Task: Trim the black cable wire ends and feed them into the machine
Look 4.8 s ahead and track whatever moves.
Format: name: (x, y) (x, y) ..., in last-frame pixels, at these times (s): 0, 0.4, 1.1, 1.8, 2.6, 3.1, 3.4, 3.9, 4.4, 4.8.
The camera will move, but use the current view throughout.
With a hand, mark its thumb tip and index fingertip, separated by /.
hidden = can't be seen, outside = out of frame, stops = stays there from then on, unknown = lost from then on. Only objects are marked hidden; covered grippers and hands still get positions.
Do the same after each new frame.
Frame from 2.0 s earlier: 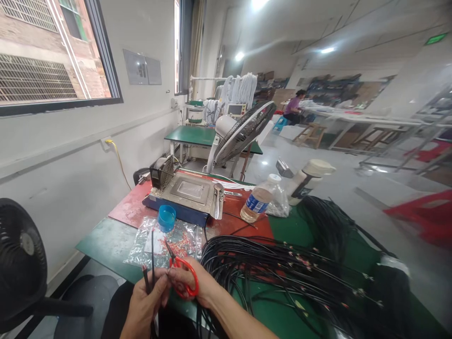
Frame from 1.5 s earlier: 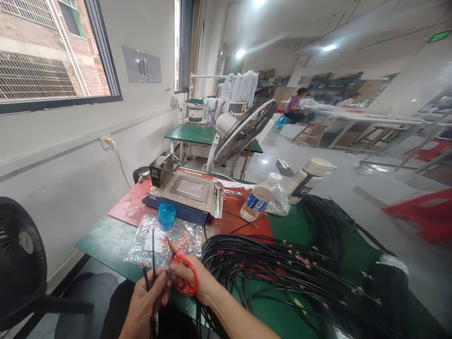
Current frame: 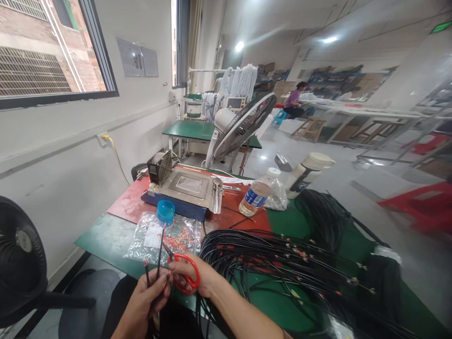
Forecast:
red-handled scissors: (180, 265) (179, 263) (178, 260) (180, 257) (181, 257) (181, 256) (181, 255) (180, 255) (179, 258) (177, 258)
black cable: (169, 284) (167, 278) (165, 277) (163, 283) (163, 284) (165, 282) (167, 283) (167, 282) (165, 282) (159, 278)
black cable: (160, 256) (155, 253) (151, 252) (155, 255) (159, 256) (156, 255) (157, 253) (154, 253) (152, 254) (150, 254)
left hand: (169, 272)/(170, 284) (166, 267)/(166, 278) (165, 266)/(168, 266) (168, 269)/(169, 272) (168, 274)/(168, 273) (167, 271)/(169, 273) (169, 269)/(169, 274) (168, 268)/(169, 273) (167, 268)/(168, 267) (163, 268)/(163, 265)
right hand: (168, 265)/(175, 278) (170, 259)/(175, 274) (170, 254)/(174, 274) (168, 261)/(178, 270) (169, 267)/(176, 268) (170, 260)/(177, 267) (171, 260)/(179, 267) (171, 258)/(179, 268) (169, 263)/(177, 271) (165, 269)/(173, 271)

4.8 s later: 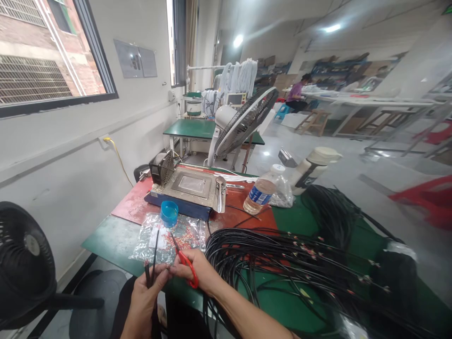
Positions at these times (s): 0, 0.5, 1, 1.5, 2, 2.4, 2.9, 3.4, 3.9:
red-handled scissors: (183, 259) (180, 262) (180, 274) (156, 287) (182, 206) (177, 210) (177, 210) (173, 210) (204, 171)
black cable: (165, 280) (168, 279) (157, 288) (149, 298) (188, 247) (188, 245) (187, 244) (187, 247) (207, 211)
black cable: (155, 256) (154, 260) (137, 263) (130, 262) (129, 242) (138, 235) (137, 234) (138, 233) (138, 230)
bunch of black cable ends: (148, 277) (148, 282) (134, 280) (129, 275) (133, 255) (138, 251) stops
left hand: (169, 270)/(169, 267) (167, 274)/(170, 278) (153, 268)/(162, 279) (148, 264)/(157, 274) (137, 245)/(143, 239) (142, 241)/(150, 238) stops
right hand: (170, 270)/(179, 272) (170, 263)/(176, 274) (166, 274)/(170, 274) (155, 283)/(151, 278) (175, 206)/(181, 212) (175, 208)/(176, 213) (174, 207)/(179, 215) (173, 209)/(177, 216) (198, 171)/(203, 177)

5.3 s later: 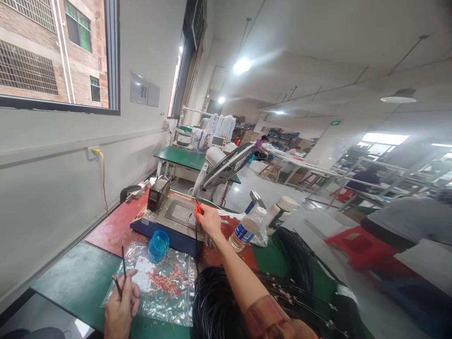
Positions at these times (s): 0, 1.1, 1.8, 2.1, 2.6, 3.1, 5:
red-handled scissors: (198, 210) (198, 210) (199, 211) (200, 212) (173, 247) (169, 278) (175, 320)
black cable: (196, 248) (197, 247) (197, 249) (197, 249) (167, 301) (161, 322) hidden
black cable: (124, 264) (124, 264) (123, 265) (124, 265) (124, 269) (129, 274) hidden
bunch of black cable ends: (119, 288) (118, 289) (118, 289) (118, 289) (120, 293) (121, 297) hidden
left hand: (132, 279)/(135, 271) (132, 279)/(135, 271) (131, 279)/(135, 272) (131, 279)/(135, 272) (135, 281)/(136, 276) (144, 282)/(147, 280) unknown
right hand: (196, 210)/(197, 214) (197, 212)/(197, 215) (196, 212)/(197, 215) (196, 212)/(197, 216) (170, 243)/(173, 252) (169, 273)/(165, 273) (168, 324)/outside

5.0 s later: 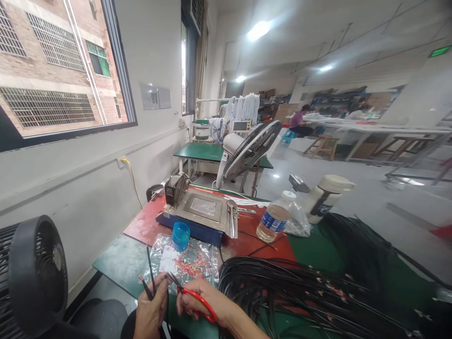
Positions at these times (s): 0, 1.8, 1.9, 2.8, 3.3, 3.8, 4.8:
red-handled scissors: (191, 296) (202, 288) (201, 288) (198, 289) (198, 288) (208, 278) (208, 276)
black cable: hidden (182, 310) (182, 310) (170, 304) (174, 293) (185, 274) (194, 288)
bunch of black cable ends: hidden hidden (164, 306) (159, 282) (164, 281) (167, 281) (176, 286)
right hand: (182, 297)/(179, 314) (189, 303)/(186, 298) (189, 308)/(186, 300) (188, 292)/(206, 296) (190, 291)/(205, 298) (195, 276)/(204, 290) (198, 270)/(202, 289)

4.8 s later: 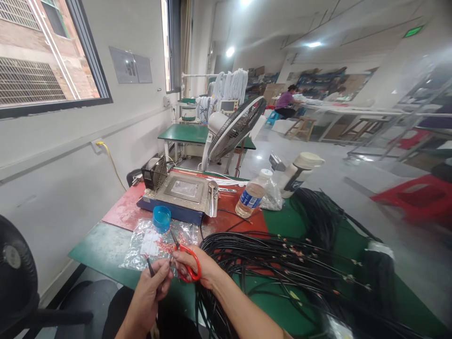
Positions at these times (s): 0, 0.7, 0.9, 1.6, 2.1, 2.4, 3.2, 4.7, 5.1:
red-handled scissors: (184, 256) (183, 257) (182, 258) (182, 261) (184, 256) (182, 257) (183, 255) (182, 262) (159, 289)
black cable: (169, 268) (168, 272) (167, 273) (168, 274) (165, 268) (166, 268) (160, 280) (156, 284) (151, 284)
bunch of black cable ends: (151, 269) (153, 268) (153, 267) (152, 272) (148, 270) (149, 270) (147, 272) (145, 285) (138, 286)
left hand: (170, 260)/(172, 275) (168, 260)/(170, 278) (168, 261)/(170, 279) (169, 266)/(170, 278) (165, 260)/(168, 271) (166, 261)/(169, 269) (165, 262)/(168, 264) (158, 260)/(159, 262) (148, 264)/(154, 266)
right hand: (173, 252)/(178, 268) (174, 251)/(178, 270) (173, 253)/(176, 268) (171, 261)/(179, 272) (171, 257)/(177, 267) (165, 267)/(176, 268) (166, 262)/(176, 265) (167, 262)/(172, 265) (159, 287)/(149, 284)

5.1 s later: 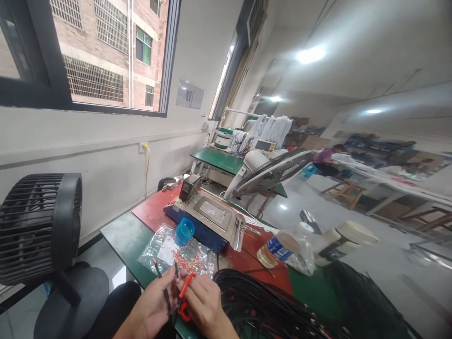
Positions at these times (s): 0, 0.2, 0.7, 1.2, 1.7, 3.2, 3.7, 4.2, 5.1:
red-handled scissors: (185, 293) (211, 253) (203, 230) (197, 230) (217, 213) (221, 204) (221, 203) (219, 204) (224, 207)
black cable: (176, 284) (203, 296) (192, 272) (186, 271) (208, 256) (215, 241) (216, 242) (214, 242) (216, 247)
bunch of black cable ends: (162, 282) (149, 261) (161, 250) (166, 248) stops
left hand: (176, 265)/(177, 270) (160, 253)/(163, 267) (165, 251)/(169, 253) (168, 251)/(172, 252) stops
right hand: (185, 291)/(176, 284) (198, 244)/(197, 244) (195, 224)/(196, 228) (195, 227)/(195, 233) (212, 209)/(212, 215) (219, 204)/(220, 207) stops

